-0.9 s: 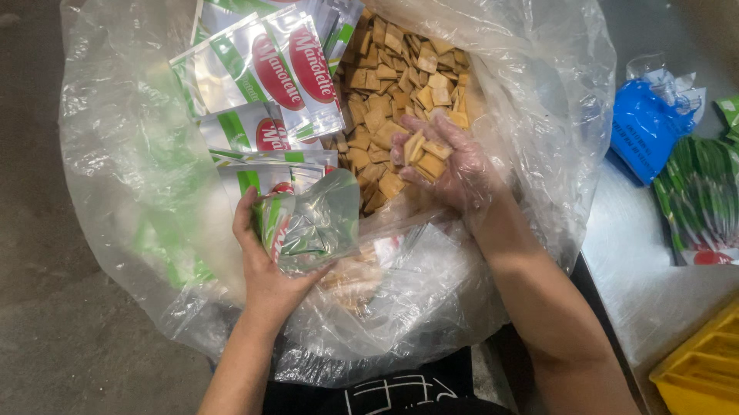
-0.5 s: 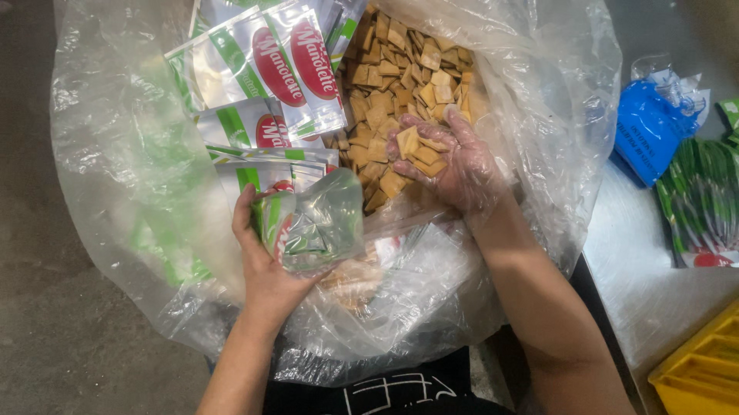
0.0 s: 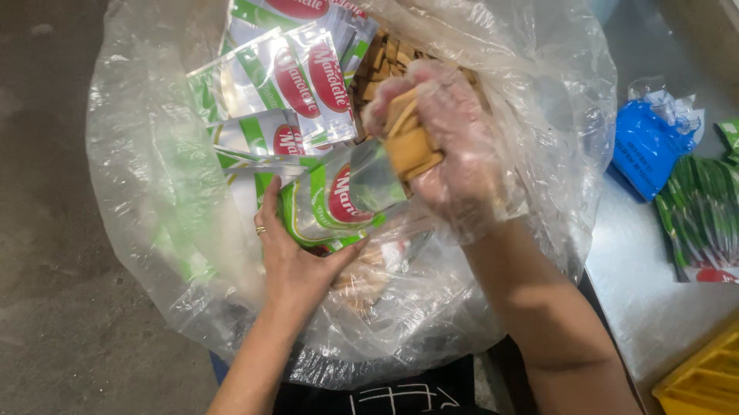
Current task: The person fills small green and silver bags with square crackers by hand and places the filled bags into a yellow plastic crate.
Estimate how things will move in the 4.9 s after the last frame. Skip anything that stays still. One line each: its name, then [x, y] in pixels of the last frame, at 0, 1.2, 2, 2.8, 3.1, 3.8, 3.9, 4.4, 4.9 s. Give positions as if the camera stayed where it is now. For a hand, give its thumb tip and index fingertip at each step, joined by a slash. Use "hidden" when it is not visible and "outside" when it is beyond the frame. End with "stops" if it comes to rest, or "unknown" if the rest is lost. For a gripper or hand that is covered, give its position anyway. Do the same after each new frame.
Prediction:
green and silver Manolette bag: [337, 199] [320, 208] [316, 213] [320, 211] [326, 205] [321, 201] [319, 201] [318, 206] [315, 208]
handful of square crackers: hidden hidden [416, 150] [386, 155] [422, 110] hidden hidden hidden hidden
left hand: [362, 241]/[271, 179] [350, 242]/[258, 186] [351, 242]/[255, 187] [347, 247]/[252, 187] [357, 243]/[256, 187] [352, 238]/[254, 184] [352, 238]/[251, 184] [348, 242]/[252, 185] [343, 246]/[251, 186]
right hand: [432, 98]/[419, 79] [397, 122]/[385, 129] [436, 100]/[402, 125] [381, 169]/[375, 150] [394, 121]/[400, 95] [399, 96]/[371, 107] [355, 127]/[349, 116] [364, 215]/[354, 174] [411, 115]/[386, 135]

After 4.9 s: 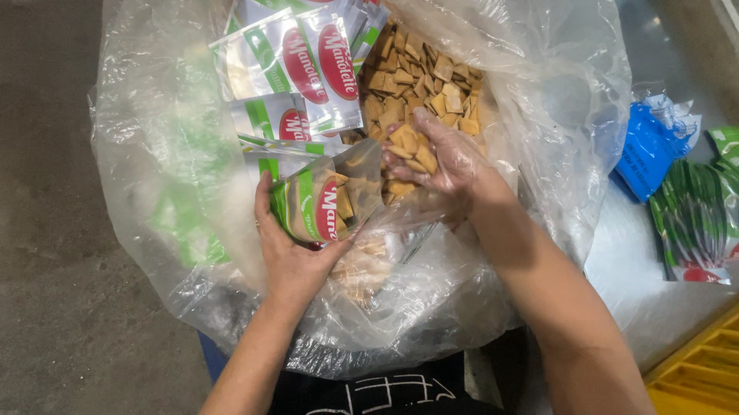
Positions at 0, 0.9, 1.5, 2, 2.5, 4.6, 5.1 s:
green and silver Manolette bag: [324, 199] [324, 200] [324, 201] [334, 196] [337, 195] outside outside
handful of square crackers: [412, 149] [426, 147] [422, 143] [435, 126] [410, 123] hidden hidden
left hand: [349, 239]/[262, 175] [353, 237]/[260, 177] [355, 237]/[261, 177] [362, 231]/[267, 174] [364, 231]/[271, 175] unknown
right hand: [420, 112]/[394, 131] [431, 122]/[414, 113] [479, 103]/[409, 113] [457, 88]/[442, 80] [436, 78]/[414, 105] outside outside

